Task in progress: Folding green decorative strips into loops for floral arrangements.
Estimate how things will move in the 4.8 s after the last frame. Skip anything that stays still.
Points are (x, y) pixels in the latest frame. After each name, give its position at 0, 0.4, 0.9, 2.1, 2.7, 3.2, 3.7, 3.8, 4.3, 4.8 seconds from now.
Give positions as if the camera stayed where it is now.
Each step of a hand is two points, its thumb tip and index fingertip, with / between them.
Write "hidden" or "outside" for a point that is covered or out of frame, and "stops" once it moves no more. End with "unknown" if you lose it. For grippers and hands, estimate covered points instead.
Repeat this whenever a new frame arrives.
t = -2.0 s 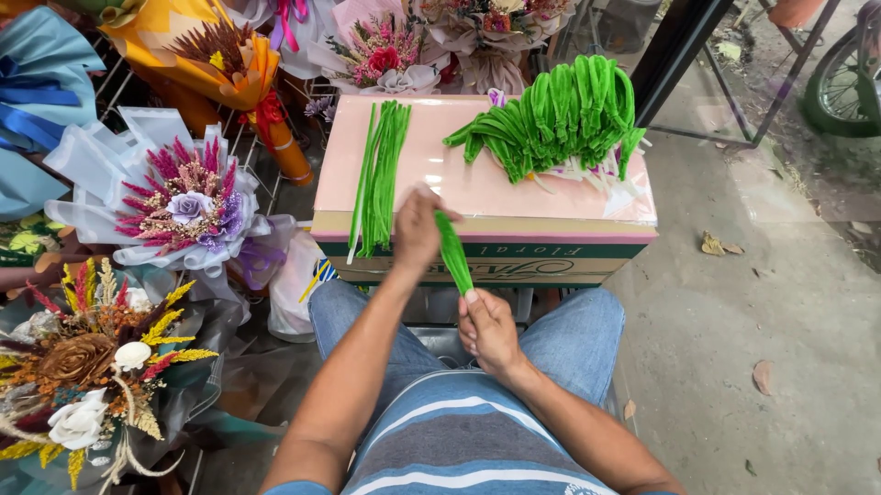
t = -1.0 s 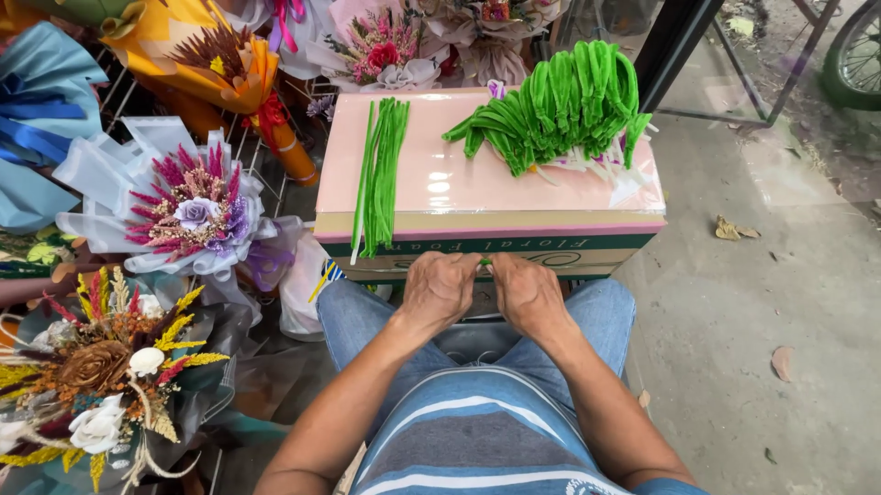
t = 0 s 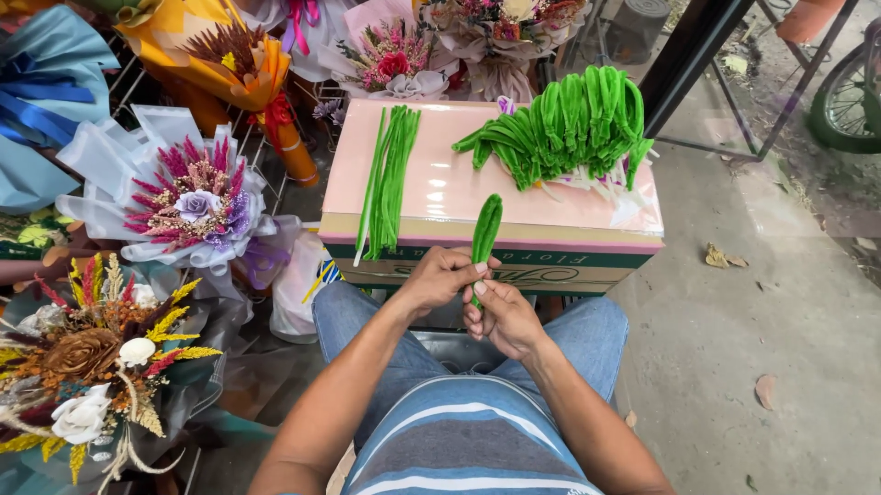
green pipe cleaner loop: (486, 234) (481, 237) (471, 238) (467, 242) (481, 272) (496, 293) (500, 280) (501, 282) (508, 302) (492, 253)
left hand: (490, 264)/(490, 281) (490, 269)/(488, 286) (460, 236)/(466, 242) (481, 249)/(504, 261) (479, 257)/(487, 240) (493, 297)/(497, 292) (487, 284)/(491, 282) (489, 284)/(492, 283) (495, 306)/(497, 305) (477, 255)/(483, 253)
right hand: (477, 286)/(464, 297) (477, 283)/(468, 300) (486, 279)/(474, 289) (487, 284)/(482, 306) (495, 286)/(490, 308) (501, 292)/(501, 312) (526, 277)/(517, 265) (519, 281)/(511, 269) (513, 283)/(509, 290) (488, 270)/(486, 269)

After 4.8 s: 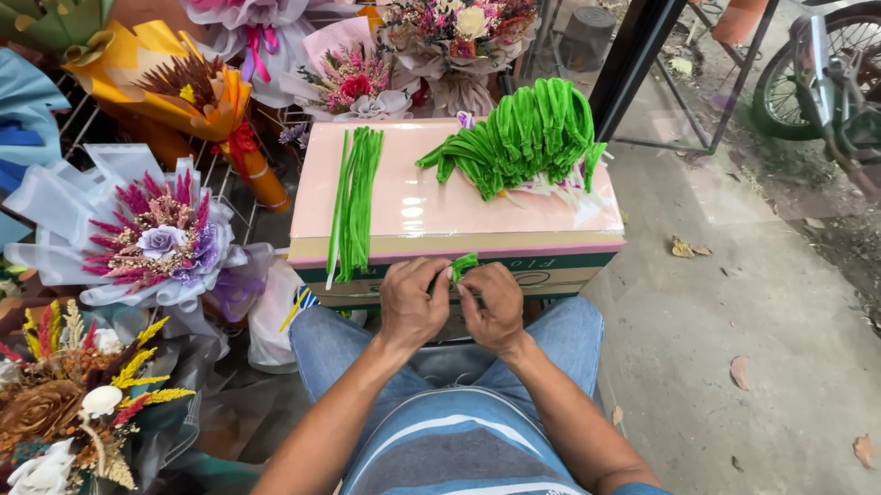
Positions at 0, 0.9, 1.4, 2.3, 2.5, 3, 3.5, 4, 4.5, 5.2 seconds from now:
green pipe cleaner loop: (461, 265) (454, 288) (446, 297) (455, 244) (440, 246) (467, 253) (452, 245) (447, 263) (445, 269) (462, 251)
left hand: (447, 269)/(453, 267) (449, 293)/(455, 290) (443, 302)/(455, 304) (452, 281)/(450, 268) (464, 279)/(470, 285) (463, 280)/(473, 294) (458, 277)/(469, 286) (429, 218)/(458, 230) (399, 199)/(427, 221) (473, 276)/(479, 292)
right hand: (459, 283)/(456, 282) (450, 299)/(452, 297) (448, 294)/(448, 288) (484, 281)/(477, 283) (466, 290)/(461, 292) (457, 310)/(450, 313) (451, 296)/(446, 313) (456, 313)/(445, 326) (463, 318)/(453, 330) (464, 299)/(457, 318)

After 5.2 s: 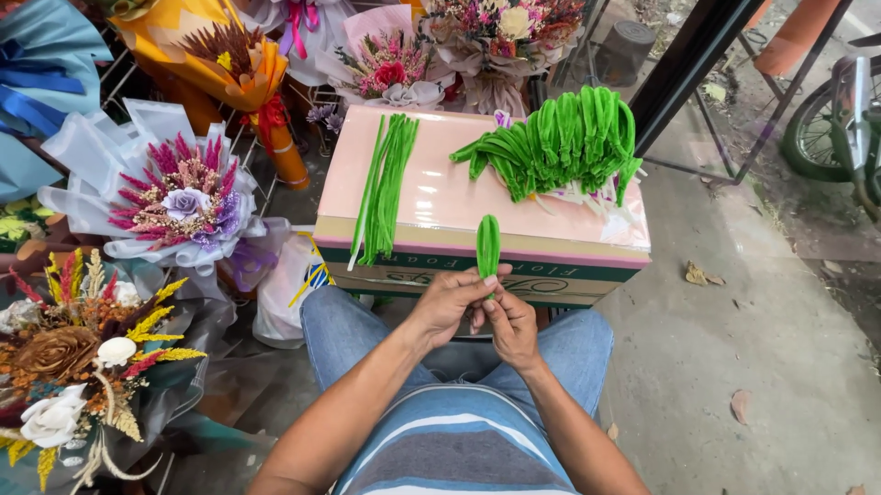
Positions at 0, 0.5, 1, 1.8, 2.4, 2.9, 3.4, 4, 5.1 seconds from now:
green pipe cleaner loop: (487, 249) (486, 238) (481, 235) (462, 247) (487, 251) (479, 257) (477, 233) (535, 169) (554, 134)
left hand: (497, 275)/(501, 292) (491, 262)/(505, 280) (498, 262)/(504, 278) (480, 248)/(484, 294) (441, 222)/(475, 241) (490, 270)/(489, 296) (488, 263)/(494, 270) (472, 224)/(473, 230) (464, 227)/(465, 233)
right hand: (483, 297)/(473, 315) (492, 289)/(478, 307) (493, 286)/(479, 305) (489, 296)/(477, 319) (501, 297)/(486, 315) (496, 292)/(484, 310) (488, 287)/(479, 296) (540, 229)/(523, 231) (555, 166)/(551, 164)

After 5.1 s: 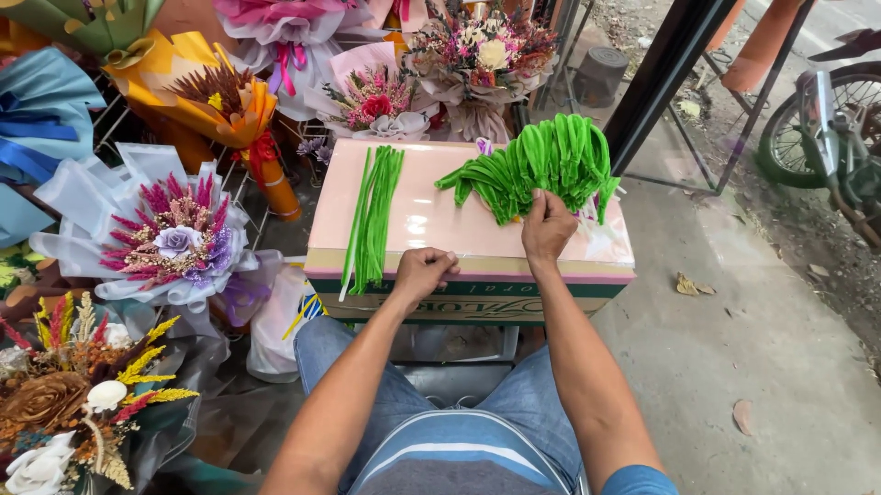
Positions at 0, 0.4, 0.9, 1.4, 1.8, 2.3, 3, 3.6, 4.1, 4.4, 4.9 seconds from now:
pair of long green pipe cleaners: hidden hidden hidden hidden hidden (355, 208) (371, 173) (445, 211) (425, 205) (441, 210) (429, 213)
left hand: (455, 256)/(456, 261) (454, 258)/(455, 262) (454, 256)/(455, 260) (455, 254)/(454, 258) (401, 217)/(404, 214) (351, 213)/(351, 217) (368, 181)/(373, 179) (455, 247)/(465, 263) (439, 246)/(453, 268) (448, 250)/(457, 268) (440, 252)/(450, 271)
right hand: (540, 192)/(536, 191) (544, 205)/(550, 201) (484, 230)/(482, 232) (481, 232)/(481, 233) (481, 235)/(483, 236) (481, 238)/(481, 239) (477, 241)/(473, 241) (457, 273)/(446, 290) (456, 301)/(451, 329) (465, 305)/(473, 338) (472, 307)/(471, 308)

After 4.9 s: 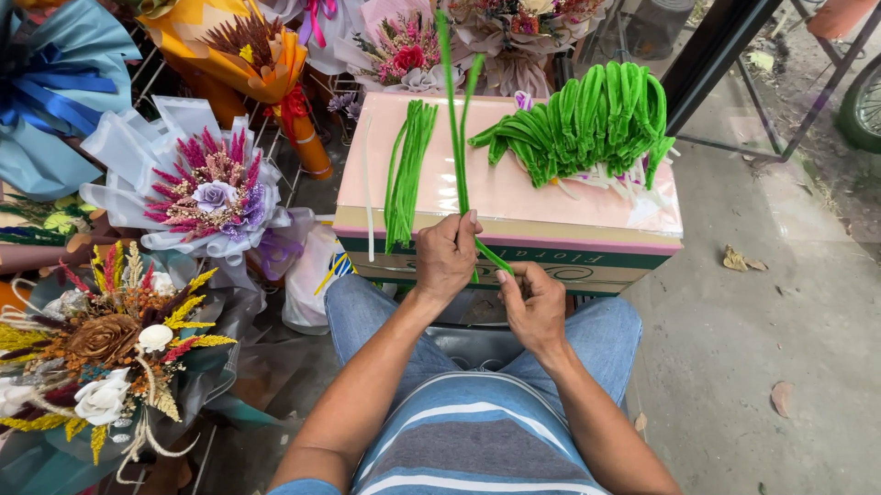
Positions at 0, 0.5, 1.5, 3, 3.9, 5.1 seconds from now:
pair of long green pipe cleaners: (460, 172) (458, 169) (464, 163) (480, 189) (487, 194) (479, 210)
left hand: (470, 213)/(480, 234) (469, 209)/(480, 230) (476, 231)/(493, 230) (498, 253)/(515, 260) (498, 265)/(500, 269) (493, 277)/(490, 274)
right hand: (501, 273)/(500, 274) (499, 279)/(482, 288) (485, 279)/(473, 297) (496, 275)/(485, 293) (483, 298)/(485, 303) (483, 299)/(480, 303)

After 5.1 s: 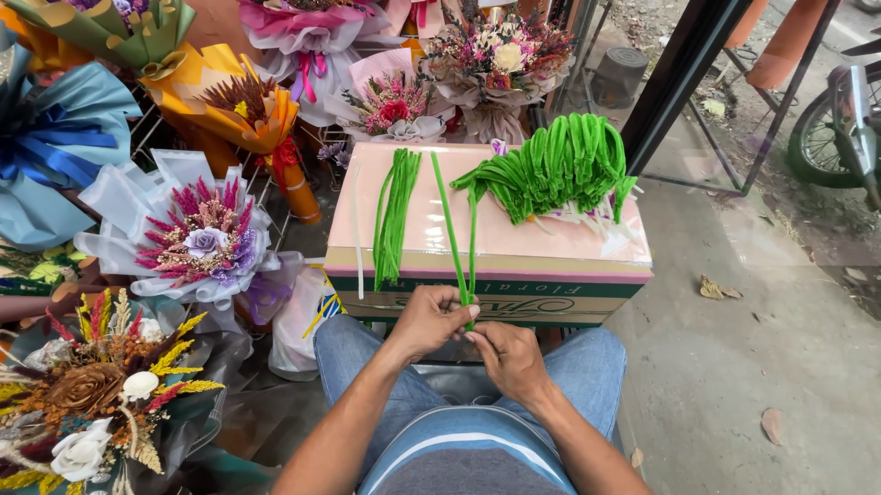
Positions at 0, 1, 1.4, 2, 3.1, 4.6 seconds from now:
pair of long green pipe cleaners: (463, 247) (552, 284) (561, 276) (524, 292) (495, 279) (473, 336)
left hand: (478, 310)/(476, 307) (469, 352)/(464, 361) (458, 340)/(457, 352) (473, 323)/(479, 329) (463, 304)/(474, 302) (469, 333)/(472, 342)
right hand: (470, 331)/(467, 336) (549, 279)/(531, 283) (549, 273)/(533, 274) (515, 288)/(503, 290) (514, 299)/(508, 284) (481, 327)/(475, 326)

